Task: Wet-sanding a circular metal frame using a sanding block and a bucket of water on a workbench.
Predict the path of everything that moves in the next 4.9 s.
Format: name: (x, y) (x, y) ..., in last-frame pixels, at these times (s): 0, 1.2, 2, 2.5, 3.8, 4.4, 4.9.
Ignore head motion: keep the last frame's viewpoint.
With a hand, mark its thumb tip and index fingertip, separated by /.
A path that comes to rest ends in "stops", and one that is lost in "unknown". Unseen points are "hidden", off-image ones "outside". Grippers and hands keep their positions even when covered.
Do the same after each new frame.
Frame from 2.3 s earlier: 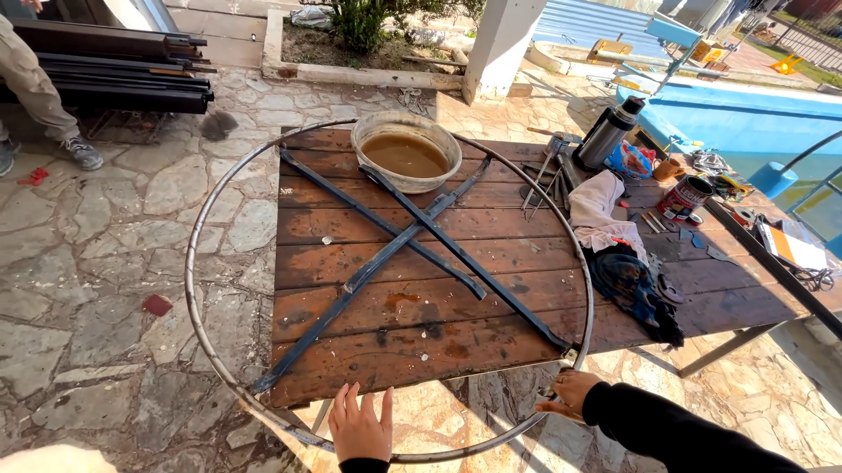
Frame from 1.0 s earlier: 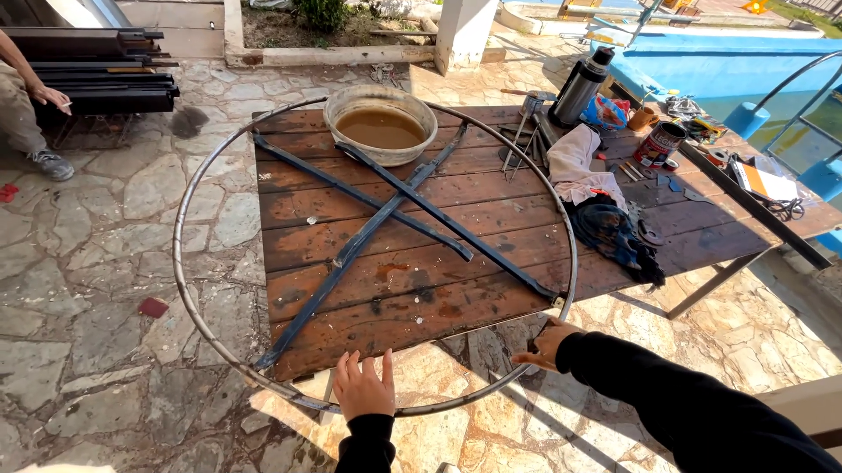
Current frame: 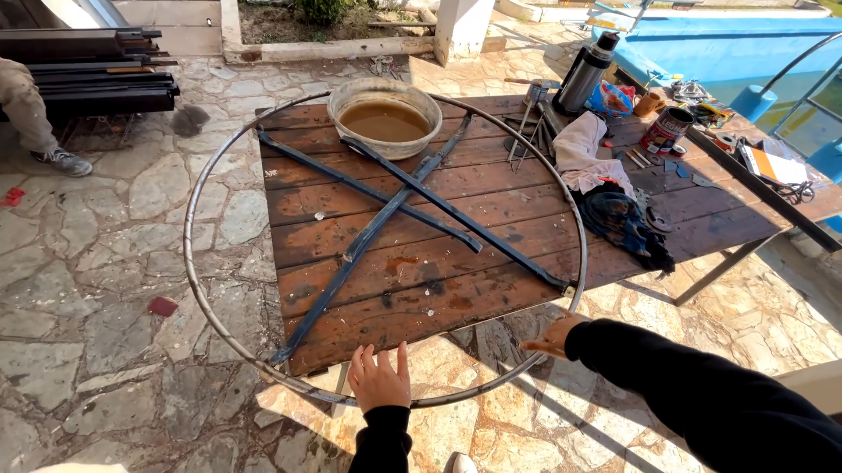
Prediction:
left hand: (404, 349)/(387, 358) (407, 349)/(387, 360) (407, 347)/(383, 347) (405, 346)/(376, 343) unknown
right hand: (521, 348)/(556, 358) (535, 328)/(554, 331) (456, 403)/(481, 399) (512, 358)/(550, 366) (535, 355)/(544, 356) (507, 370)/(507, 364) (537, 344)/(564, 346)

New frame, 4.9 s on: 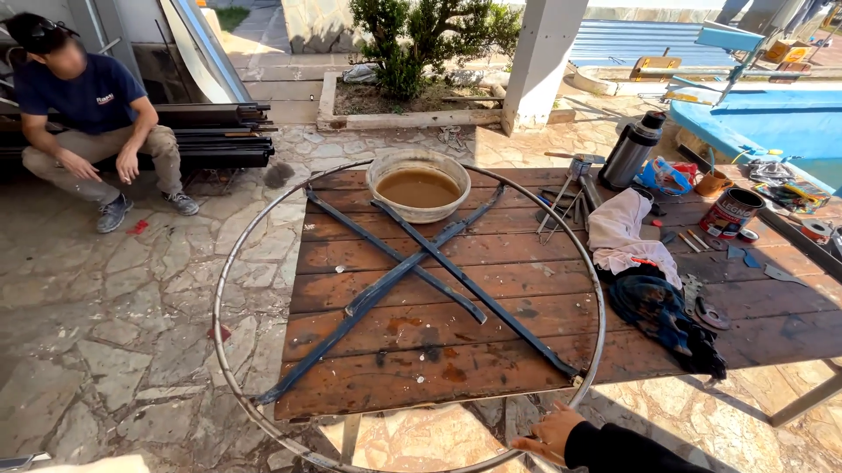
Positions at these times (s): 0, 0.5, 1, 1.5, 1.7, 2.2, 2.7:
dark sandpaper sheet: hidden hidden hidden hidden (337, 458) (317, 448) (349, 462)
right hand: (518, 441)/(553, 449) (542, 426)/(566, 419) (528, 428)/(546, 430) (422, 461)/(452, 471) (318, 447)/(347, 447) (305, 422)/(339, 426) (331, 450)/(358, 447)

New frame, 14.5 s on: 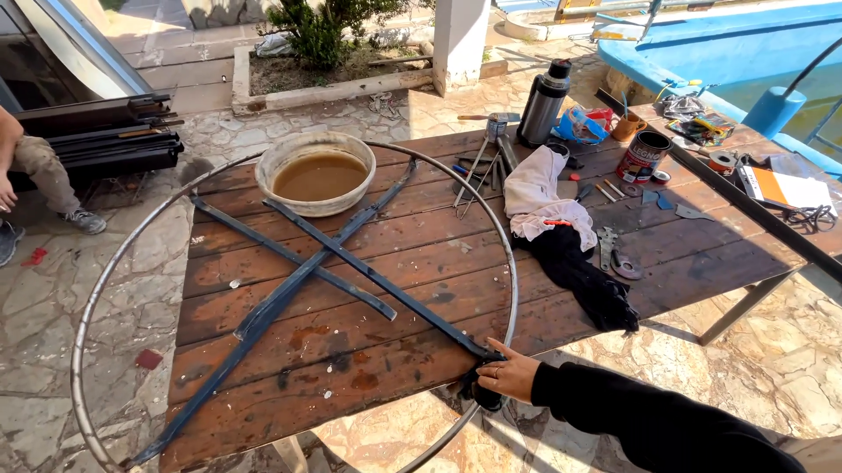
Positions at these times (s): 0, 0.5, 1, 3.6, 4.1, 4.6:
dark sandpaper sheet: hidden hidden outside (323, 164) (316, 196) (316, 196)
dark blue patterned rag: (484, 385) (559, 334) (543, 293) stops
right hand: (493, 381)/(475, 379) (599, 316)/(573, 300) (557, 326)/(555, 302) (336, 182)/(321, 172) (376, 156)/(379, 129) (447, 319)/(441, 293)

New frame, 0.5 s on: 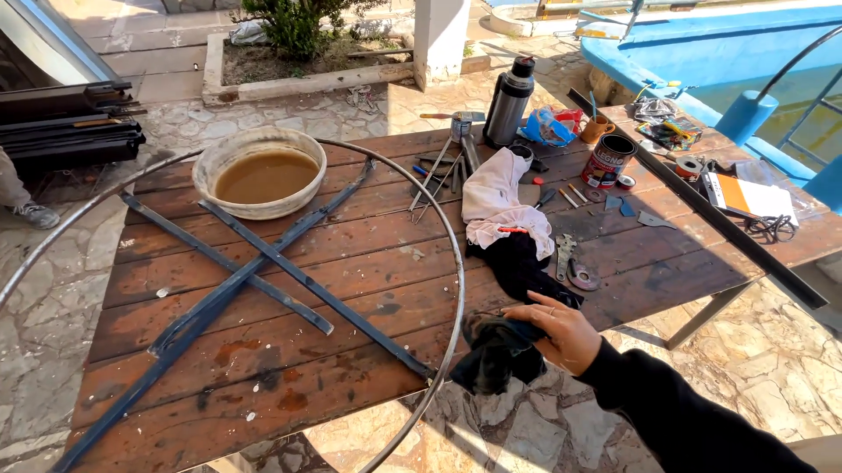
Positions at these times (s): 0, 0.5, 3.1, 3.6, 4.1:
dark sandpaper sheet: hidden outside (269, 163) (258, 198) (258, 198)
dark blue patterned rag: (497, 352) (496, 301) stops
right hand: (535, 334)/(508, 318) (506, 339)/(506, 312) (285, 182)/(269, 171) (315, 157)/(320, 127) (385, 333)/(382, 305)

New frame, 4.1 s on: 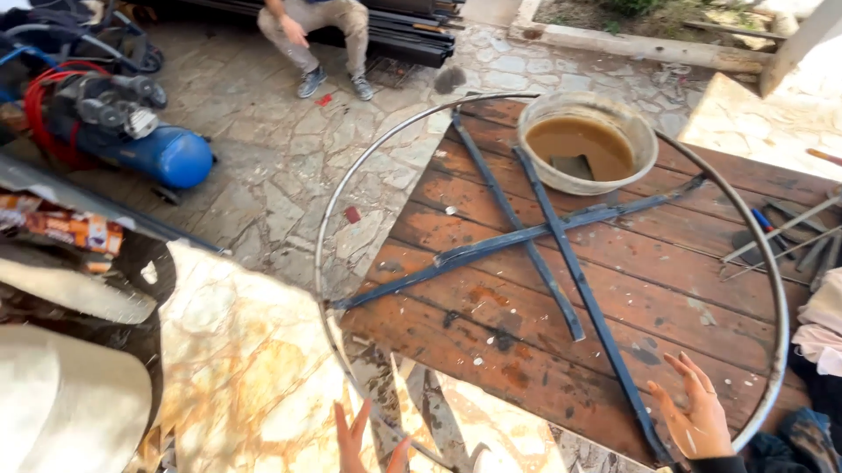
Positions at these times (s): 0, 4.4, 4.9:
dark sandpaper sheet: (571, 167) (581, 137) (579, 120)
right hand: (654, 391)/(664, 358) (574, 115)/(580, 125) (584, 96)/(580, 99)

